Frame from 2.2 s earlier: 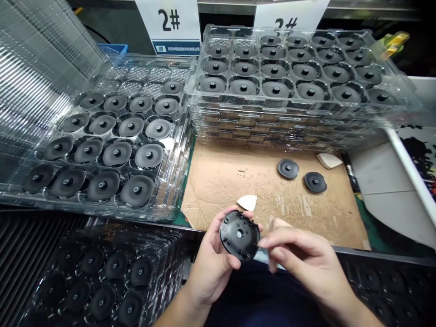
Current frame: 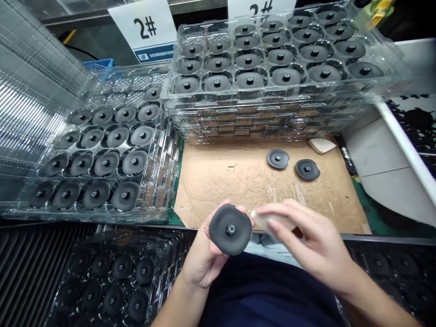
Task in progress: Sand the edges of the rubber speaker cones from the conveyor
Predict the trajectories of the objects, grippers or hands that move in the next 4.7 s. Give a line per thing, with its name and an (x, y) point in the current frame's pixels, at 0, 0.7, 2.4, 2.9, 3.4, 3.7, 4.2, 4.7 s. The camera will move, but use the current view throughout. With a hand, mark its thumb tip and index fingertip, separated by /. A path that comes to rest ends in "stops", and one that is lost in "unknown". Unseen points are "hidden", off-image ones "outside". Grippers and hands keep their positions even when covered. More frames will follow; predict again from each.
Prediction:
cream triangular sanding sponge: (267, 223) (254, 196) (254, 196) (254, 196) (254, 196) (254, 196) (253, 191) (236, 225)
black rubber speaker cone: (230, 230) (256, 225) hidden hidden hidden hidden hidden hidden
black rubber speaker cone: hidden hidden hidden (410, 112) (266, 207) (250, 222) (218, 216) (240, 213)
left hand: (224, 250)/(228, 206) (238, 214)/(259, 211) unknown
right hand: (271, 225)/(257, 220) (271, 237)/(271, 194) outside (407, 106)/(411, 100) (269, 203)/(249, 199) (245, 220)/(239, 199) (255, 199)/(247, 190) (250, 230)/(234, 221)

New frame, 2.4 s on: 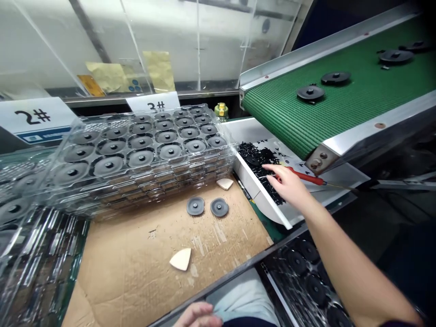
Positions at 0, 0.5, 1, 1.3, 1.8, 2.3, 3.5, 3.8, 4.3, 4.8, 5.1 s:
cream triangular sanding sponge: (181, 260) (181, 260) (181, 260) (181, 260) (176, 256) outside (147, 276) (186, 277) (170, 259) (124, 312) (175, 317)
black rubber speaker cone: hidden (254, 159) (171, 280) (162, 308) outside (137, 310) outside outside outside outside outside
right hand: (266, 175)/(263, 169) (250, 156)/(252, 152) (166, 279)/(161, 276) (153, 311)/(152, 280) (177, 266)/(171, 258) outside (151, 285)/(133, 287) (188, 276)/(181, 272) (166, 270)/(157, 264) (133, 308)/(118, 317) (171, 308)/(164, 310)

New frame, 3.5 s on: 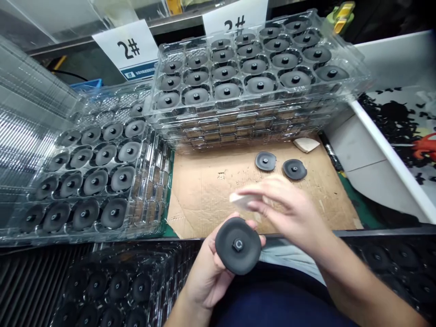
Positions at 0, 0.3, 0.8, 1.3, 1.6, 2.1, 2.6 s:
cream triangular sanding sponge: (244, 200) (251, 214) (259, 194) (230, 219) (251, 238) (222, 220) hidden
black rubber speaker cone: (238, 245) (228, 241) (230, 240) (226, 239) (218, 243) (228, 240) (233, 238)
left hand: (244, 255)/(240, 223) (207, 255)/(231, 216) (212, 253)/(232, 215) (213, 257)/(222, 214) (206, 261)/(214, 218) (217, 264)/(220, 216) (208, 234)/(234, 224)
right hand: (249, 208)/(234, 204) (255, 214)/(246, 209) (256, 202)/(246, 194) (240, 220)/(223, 220) (249, 231)/(239, 230) (245, 228)/(228, 223) (248, 240)/(240, 199)

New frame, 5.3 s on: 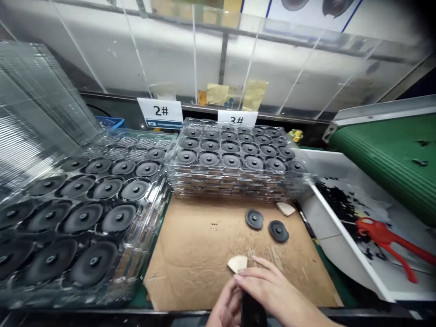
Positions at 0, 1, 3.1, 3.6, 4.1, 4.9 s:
cream triangular sanding sponge: (238, 263) (249, 260) (237, 314) (242, 268) (247, 249) (243, 319)
black rubber speaker cone: (252, 309) (222, 299) hidden (236, 295) (231, 293) (226, 293)
right hand: (249, 320)/(236, 278) (245, 270)/(237, 259) (252, 306)/(230, 310) (247, 274)/(241, 258) (248, 254)/(243, 242) (237, 311)/(219, 312)

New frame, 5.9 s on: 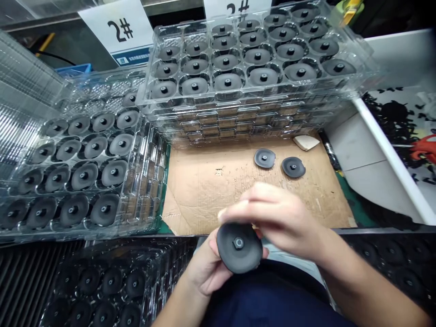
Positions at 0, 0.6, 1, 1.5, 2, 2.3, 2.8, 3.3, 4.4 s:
cream triangular sanding sponge: (228, 215) (235, 246) (247, 205) (243, 224) (238, 230) (220, 227) (213, 234) (245, 227) (258, 203)
black rubber speaker cone: (239, 244) (232, 232) (227, 228) (217, 222) (215, 222) (216, 219) (216, 216) (228, 230) (224, 221)
left hand: (233, 237)/(246, 227) (233, 239)/(236, 210) (222, 237)/(227, 206) (207, 231)/(214, 202) (226, 233)/(200, 205) (227, 239)/(204, 203) (222, 232)/(209, 203) (221, 240)/(222, 205) (208, 226)/(225, 208)
right hand: (246, 221)/(227, 227) (264, 228)/(237, 226) (251, 218)/(230, 215) (243, 215)/(237, 214) (236, 225)/(221, 223) (233, 234)/(218, 230) (225, 240)/(204, 235) (247, 229)/(232, 231) (259, 202)/(253, 196)

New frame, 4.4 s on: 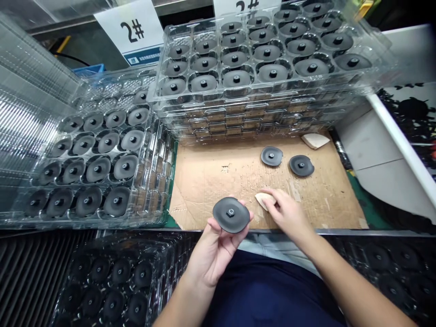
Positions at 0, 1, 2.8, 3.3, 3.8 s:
cream triangular sanding sponge: (264, 200) (269, 224) hidden (243, 216) (219, 224)
black rubber speaker cone: (231, 214) (225, 212) (233, 227) (244, 235) (237, 234)
left hand: (215, 218)/(231, 202) (211, 218)/(215, 189) (227, 232)/(234, 206) (243, 235)/(247, 207) (227, 243)/(237, 205)
right hand: (265, 199)/(259, 193) (269, 218)/(259, 215) (253, 209)/(243, 211) (248, 222)/(225, 232) (252, 231)/(224, 238)

